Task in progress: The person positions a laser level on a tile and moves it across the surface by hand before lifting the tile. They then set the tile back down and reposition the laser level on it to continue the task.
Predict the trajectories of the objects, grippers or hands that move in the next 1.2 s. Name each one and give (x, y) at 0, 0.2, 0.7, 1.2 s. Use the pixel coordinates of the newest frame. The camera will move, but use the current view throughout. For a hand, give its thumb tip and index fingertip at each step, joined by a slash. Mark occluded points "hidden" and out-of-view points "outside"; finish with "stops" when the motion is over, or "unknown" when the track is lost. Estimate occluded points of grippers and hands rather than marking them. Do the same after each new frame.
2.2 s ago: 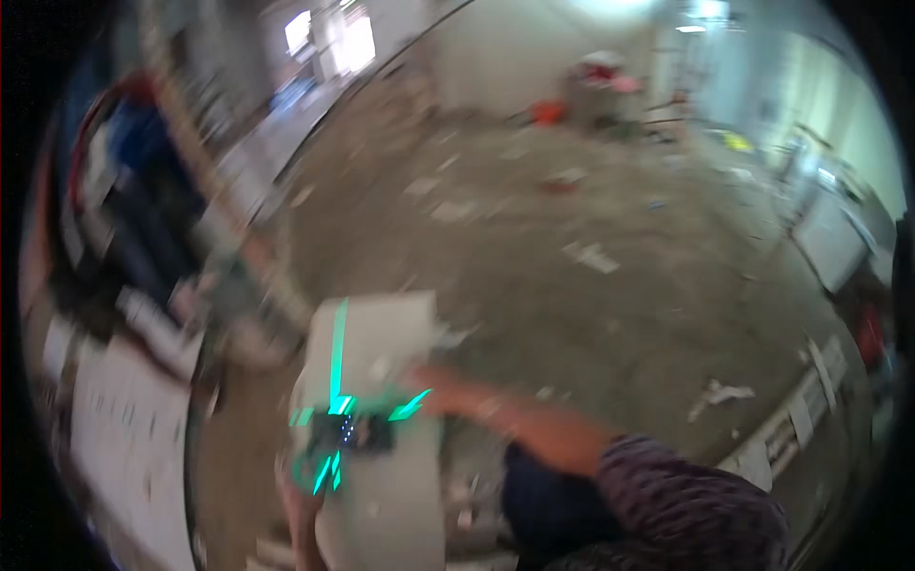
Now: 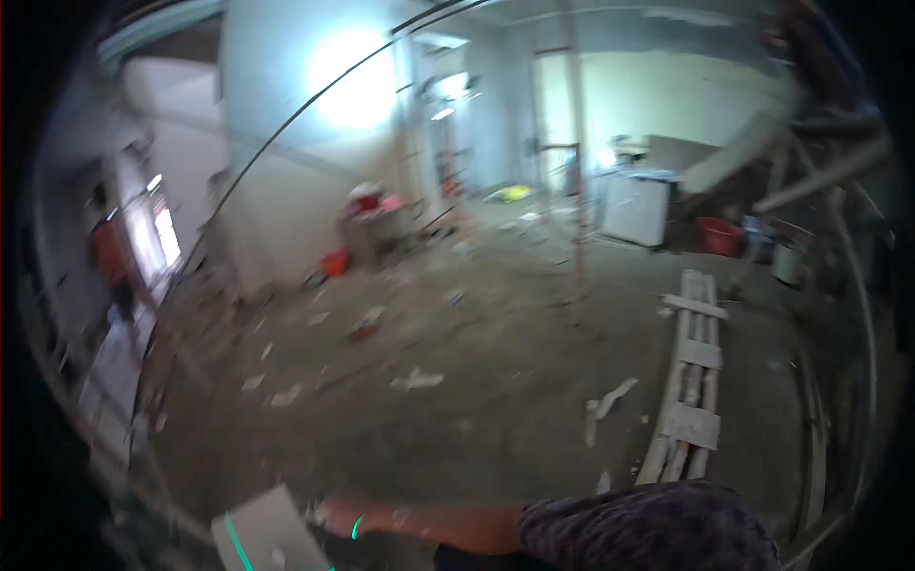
beige rectangular tile: (269, 540) outside outside outside
right hand: (334, 517)/(333, 515) (335, 528)/(326, 525) (336, 563)/(309, 547) (329, 570)/(301, 553)

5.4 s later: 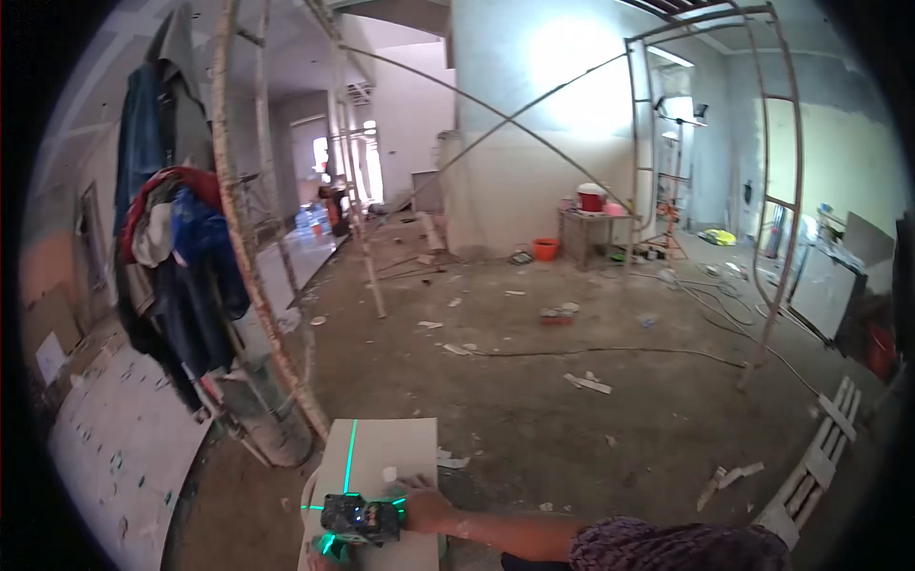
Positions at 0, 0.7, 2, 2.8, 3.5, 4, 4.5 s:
black laser level: (360, 518) (366, 513) (376, 504) stops
right hand: (396, 518)/(382, 495) (398, 512)/(385, 486) (399, 507)/(389, 490) (399, 503)/(392, 485) stops

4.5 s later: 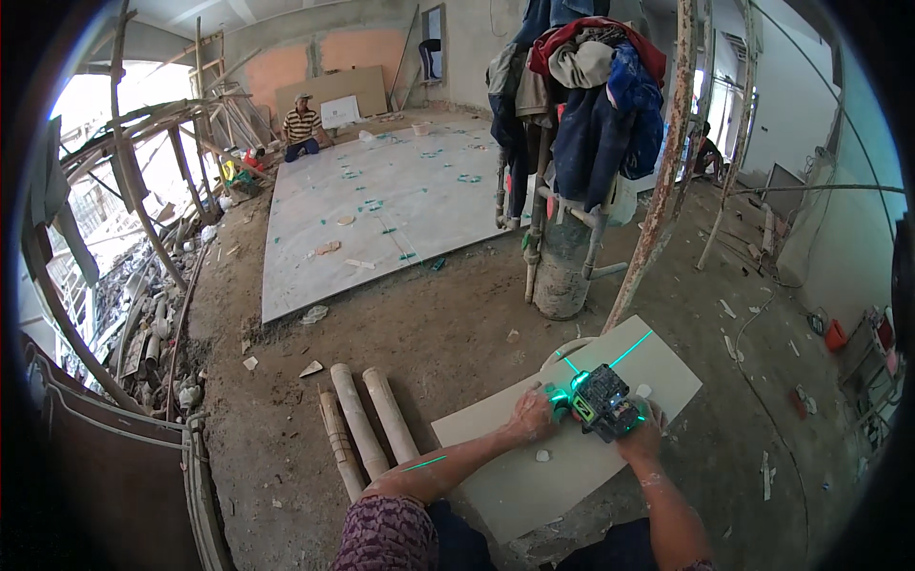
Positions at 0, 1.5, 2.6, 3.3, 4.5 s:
right hand: (616, 420)/(634, 396) (615, 420)/(630, 397) (614, 420)/(629, 399) (612, 414)/(623, 400) (614, 419)/(619, 417)

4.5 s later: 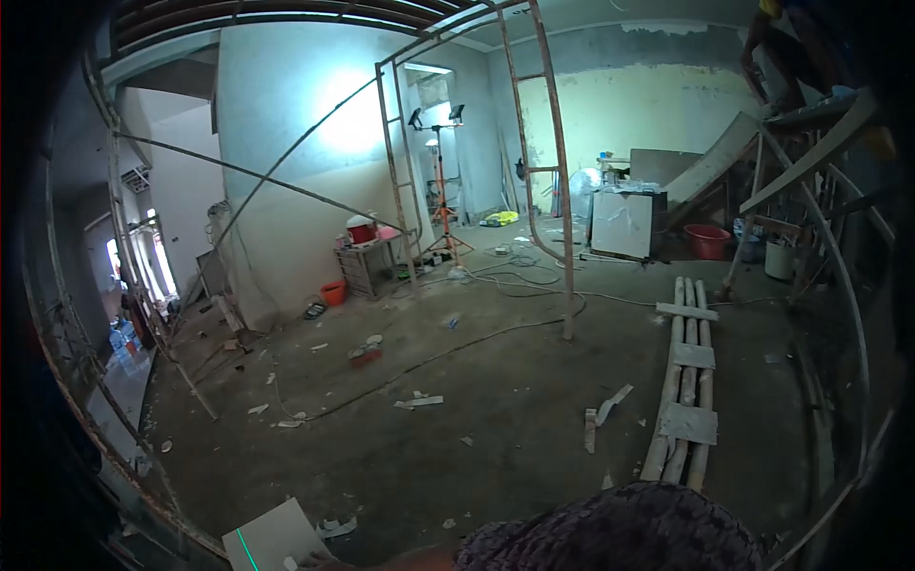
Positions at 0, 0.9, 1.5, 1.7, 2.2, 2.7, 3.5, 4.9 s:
beige rectangular tile: (274, 542) (274, 542) (274, 542) (274, 542) (274, 542) outside outside outside
right hand: outside outside outside outside outside (314, 552)/(307, 547) (329, 551)/(340, 558) outside

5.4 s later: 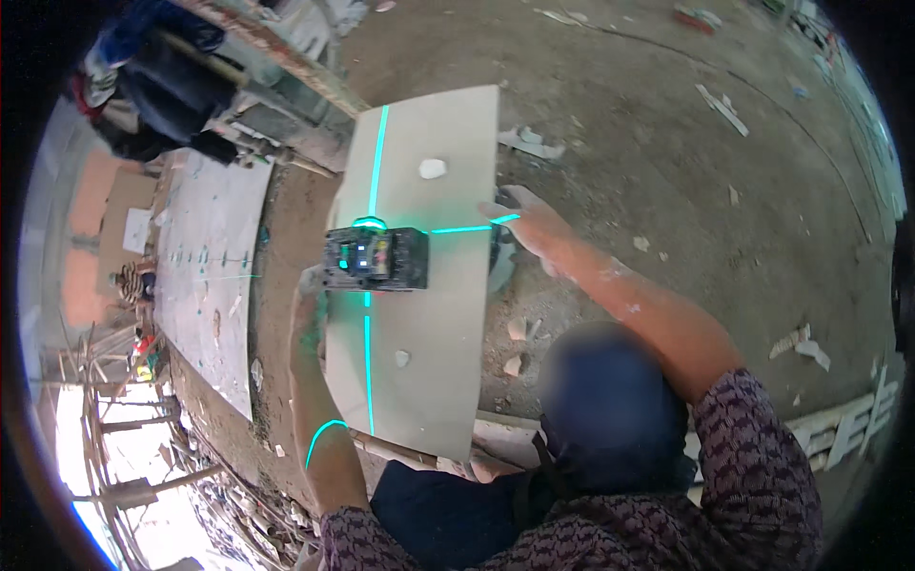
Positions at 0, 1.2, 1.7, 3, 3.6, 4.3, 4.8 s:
left hand: (326, 270)/(332, 268) (389, 275)/(382, 259) (389, 276)/(387, 261) (385, 274)/(381, 261) (388, 277)/(380, 261) stops
right hand: (481, 202)/(504, 191) (501, 207)/(499, 195) (505, 206)/(501, 198) stops

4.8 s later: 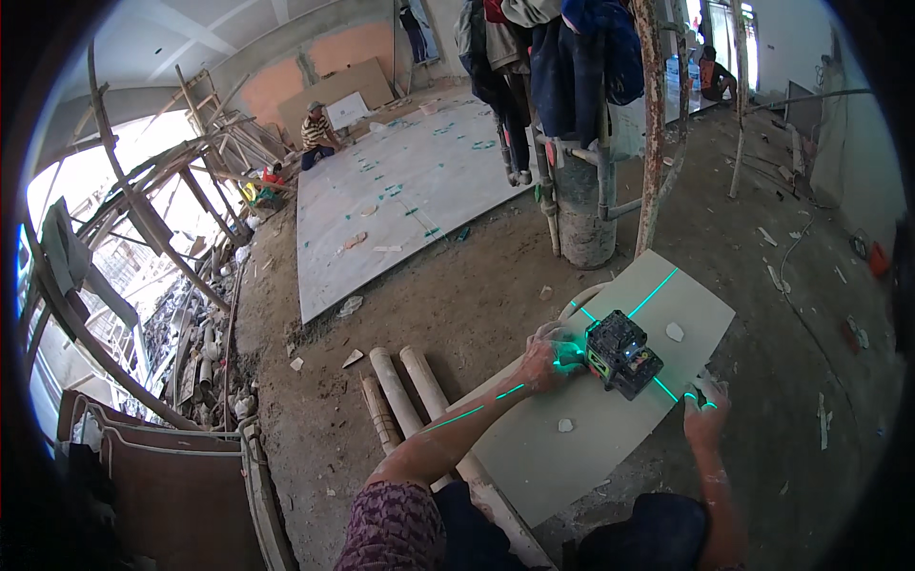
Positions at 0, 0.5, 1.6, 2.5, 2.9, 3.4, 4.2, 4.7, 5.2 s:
beige rectangular tile: (599, 385) (598, 385) (595, 386) (598, 374) (682, 311) (692, 312) (609, 386) (601, 389) (601, 389)
left hand: (579, 368)/(581, 352) (574, 365)/(578, 351) (576, 364)/(579, 351) (568, 363)/(575, 351) (599, 361)/(605, 345) (604, 354)/(606, 341) (578, 363)/(577, 351) stops
right hand: (690, 388)/(695, 379) (689, 386)/(692, 377) (689, 386)/(694, 379) (688, 385)/(691, 378) (669, 399)/(674, 399) (672, 399)/(677, 407) (661, 412)/(665, 405) (630, 405)/(654, 376) (639, 395)/(653, 365)

